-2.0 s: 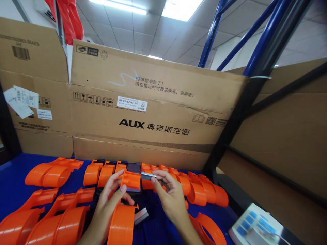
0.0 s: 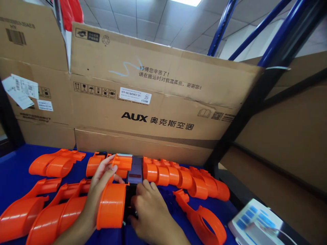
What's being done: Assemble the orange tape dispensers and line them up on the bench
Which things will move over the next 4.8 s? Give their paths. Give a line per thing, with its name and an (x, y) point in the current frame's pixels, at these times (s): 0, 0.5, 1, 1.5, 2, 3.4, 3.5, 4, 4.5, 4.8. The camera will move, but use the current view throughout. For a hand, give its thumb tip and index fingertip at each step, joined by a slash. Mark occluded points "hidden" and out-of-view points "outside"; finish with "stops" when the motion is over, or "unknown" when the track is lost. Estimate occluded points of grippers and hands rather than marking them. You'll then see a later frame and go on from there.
orange tape dispenser body: (113, 196) (126, 204) (133, 212) (128, 210) (127, 211) (121, 205) (120, 203) (121, 204) stops
serrated metal blade: (125, 155) (133, 163) (139, 172) (135, 168) (136, 169) (128, 163) (126, 161) (127, 162) stops
black plastic roller: hidden (150, 173) (140, 176) (134, 173) (135, 174) (127, 167) (125, 165) (127, 167) stops
left hand: (117, 164)/(114, 155) (127, 172)/(123, 161) (137, 184)/(133, 168) (132, 180)/(128, 165) (133, 181)/(129, 166) (125, 173)/(120, 160) (123, 171)/(118, 158) (125, 172)/(123, 159) stops
right hand: (130, 215)/(134, 209) (152, 178)/(151, 174) (146, 181)/(143, 175) (152, 188)/(150, 187) (151, 194)/(144, 192) (152, 179)/(150, 184) (151, 178)/(148, 182) (134, 167)/(138, 165) (135, 166)/(138, 166) (143, 160)/(143, 164)

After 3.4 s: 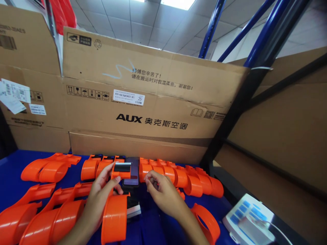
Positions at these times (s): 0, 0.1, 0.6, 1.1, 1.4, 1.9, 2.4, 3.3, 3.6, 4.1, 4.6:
orange tape dispenser body: (116, 206) (115, 205) (116, 205) (117, 205) (118, 204) (125, 210) (127, 217) (126, 215) (125, 215) (126, 215) (122, 221)
serrated metal blade: (123, 164) (121, 162) (122, 163) (123, 163) (123, 163) (130, 171) (133, 178) (130, 175) (130, 175) (130, 175) (139, 182)
black plastic roller: (122, 169) (120, 167) (122, 168) (123, 169) (123, 169) (130, 176) (132, 184) (130, 181) (130, 181) (129, 181) (136, 187)
blue plastic side cap: hidden hidden hidden hidden (133, 161) (144, 174) (143, 184) (142, 182) (140, 184) (139, 184) (144, 194)
left hand: (120, 174)/(116, 162) (118, 172)/(113, 160) (120, 173)/(118, 161) (119, 173)/(116, 161) (120, 173)/(116, 162) (128, 182)/(124, 170) (132, 187)/(129, 177) (131, 183)/(126, 174) (131, 184)/(126, 173) (130, 183)/(126, 172) (137, 190)/(132, 174)
right hand: (147, 179)/(145, 184) (146, 178)/(143, 183) (130, 169)/(134, 166) (131, 168)/(134, 167) (138, 161)/(139, 165) (149, 170)/(146, 171) (147, 182)/(143, 176) (146, 184)/(145, 183) (142, 189)/(142, 196) (140, 191)/(140, 198) (149, 186)/(143, 169)

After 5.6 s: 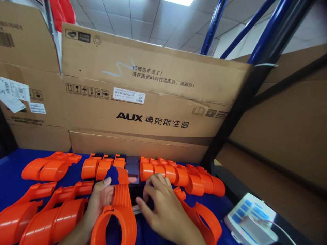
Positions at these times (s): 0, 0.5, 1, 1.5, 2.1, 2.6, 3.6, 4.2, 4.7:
orange tape dispenser body: (118, 214) (118, 217) (134, 219) (136, 213) (141, 200) (142, 199) (140, 198) (137, 182) (134, 182)
blue plastic side cap: (112, 176) (106, 181) (127, 194) (122, 190) (128, 196) (128, 197) (129, 202) hidden hidden
blue plastic cover: hidden hidden hidden (145, 182) (151, 188) (153, 187) (150, 187) (142, 194) (141, 194)
left hand: (116, 174)/(131, 174) (107, 180)/(120, 172) (125, 193)/(131, 177) (122, 188)/(125, 172) (131, 197)/(123, 171) (132, 198)/(124, 172) (129, 203)/(123, 170) (129, 195)/(122, 176) (128, 191)/(121, 176)
right hand: (140, 197)/(146, 202) (142, 208)/(146, 215) (152, 174)/(156, 185) (150, 185)/(148, 181) (146, 196)/(146, 178) (149, 193)/(148, 177) (145, 197)/(147, 173) (141, 200)/(141, 183) (139, 200)/(139, 181)

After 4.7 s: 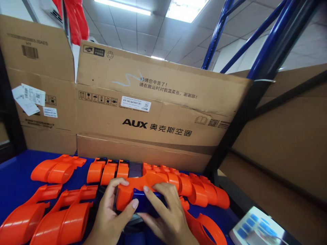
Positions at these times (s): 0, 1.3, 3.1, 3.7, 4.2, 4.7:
orange tape dispenser body: (140, 188) (121, 181) (79, 173) stops
orange tape dispenser body: (76, 214) (76, 214) (93, 219) (138, 224) (118, 213) (120, 217)
blue plastic cover: (146, 201) (133, 163) hidden hidden hidden hidden
left hand: (133, 197)/(126, 182) (113, 193)/(126, 171) (81, 223)/(116, 209) (140, 190)/(139, 172) (125, 176)/(122, 167) (127, 177)/(124, 168)
right hand: (144, 207)/(145, 187) (161, 186)/(150, 182) (156, 185)/(150, 183) (157, 182)/(159, 197) (145, 212)/(146, 212) (152, 192)/(152, 195)

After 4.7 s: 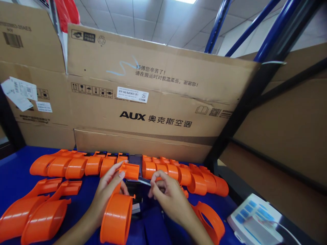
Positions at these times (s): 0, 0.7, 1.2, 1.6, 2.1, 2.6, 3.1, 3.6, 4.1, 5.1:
orange tape dispenser body: (119, 206) (126, 209) (127, 209) (130, 210) (127, 210) (115, 196) (120, 203) (134, 214) (129, 214) (128, 213)
serrated metal blade: (145, 182) (151, 168) (150, 170) (145, 171) (137, 168) (124, 157) (130, 161) (140, 173) (137, 172) (135, 171)
black plastic roller: hidden hidden hidden hidden hidden hidden (146, 175) (143, 177) (136, 177) (134, 177)
left hand: (125, 169)/(123, 160) (130, 173)/(130, 165) (132, 175)/(131, 164) (133, 177)/(132, 164) (131, 175)/(128, 162) (119, 163)/(117, 157) (124, 167)/(122, 159) (138, 185)/(134, 169) (134, 182)/(133, 170) (134, 181)/(130, 171)
right hand: (151, 182)/(151, 185) (157, 170)/(157, 166) (156, 171)/(153, 171) (150, 176)/(147, 176) (149, 182)/(142, 175) (133, 197)/(137, 193) (149, 180)/(148, 176) (149, 181)/(147, 174) (154, 175)/(149, 168) (160, 192)/(157, 194)

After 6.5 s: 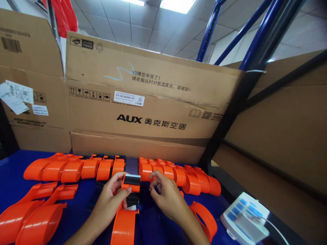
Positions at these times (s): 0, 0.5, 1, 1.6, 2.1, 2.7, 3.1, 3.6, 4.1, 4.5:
orange tape dispenser body: (125, 217) (124, 217) (124, 218) (126, 216) (126, 217) (126, 219) (126, 218) (130, 223) (126, 222) (122, 214)
blue plastic side cap: hidden hidden hidden (148, 180) (143, 182) (141, 186) (141, 185) (143, 197) (135, 189) (124, 178)
left hand: (131, 184)/(130, 176) (132, 185)/(130, 176) (132, 186)/(130, 177) (132, 182)/(129, 176) (132, 184)/(129, 178) (132, 186)/(130, 179) (133, 185)/(130, 178) (143, 206)/(141, 176) (136, 189)/(138, 176) (125, 178)/(129, 171)
right hand: (153, 187)/(149, 180) (157, 199)/(158, 193) (154, 192)/(154, 189) (148, 181)/(142, 168) (144, 184)/(147, 189) (141, 191)/(146, 198) (139, 193)/(143, 198) (144, 190)/(141, 175) (145, 182)/(142, 179) (158, 215)/(150, 208)

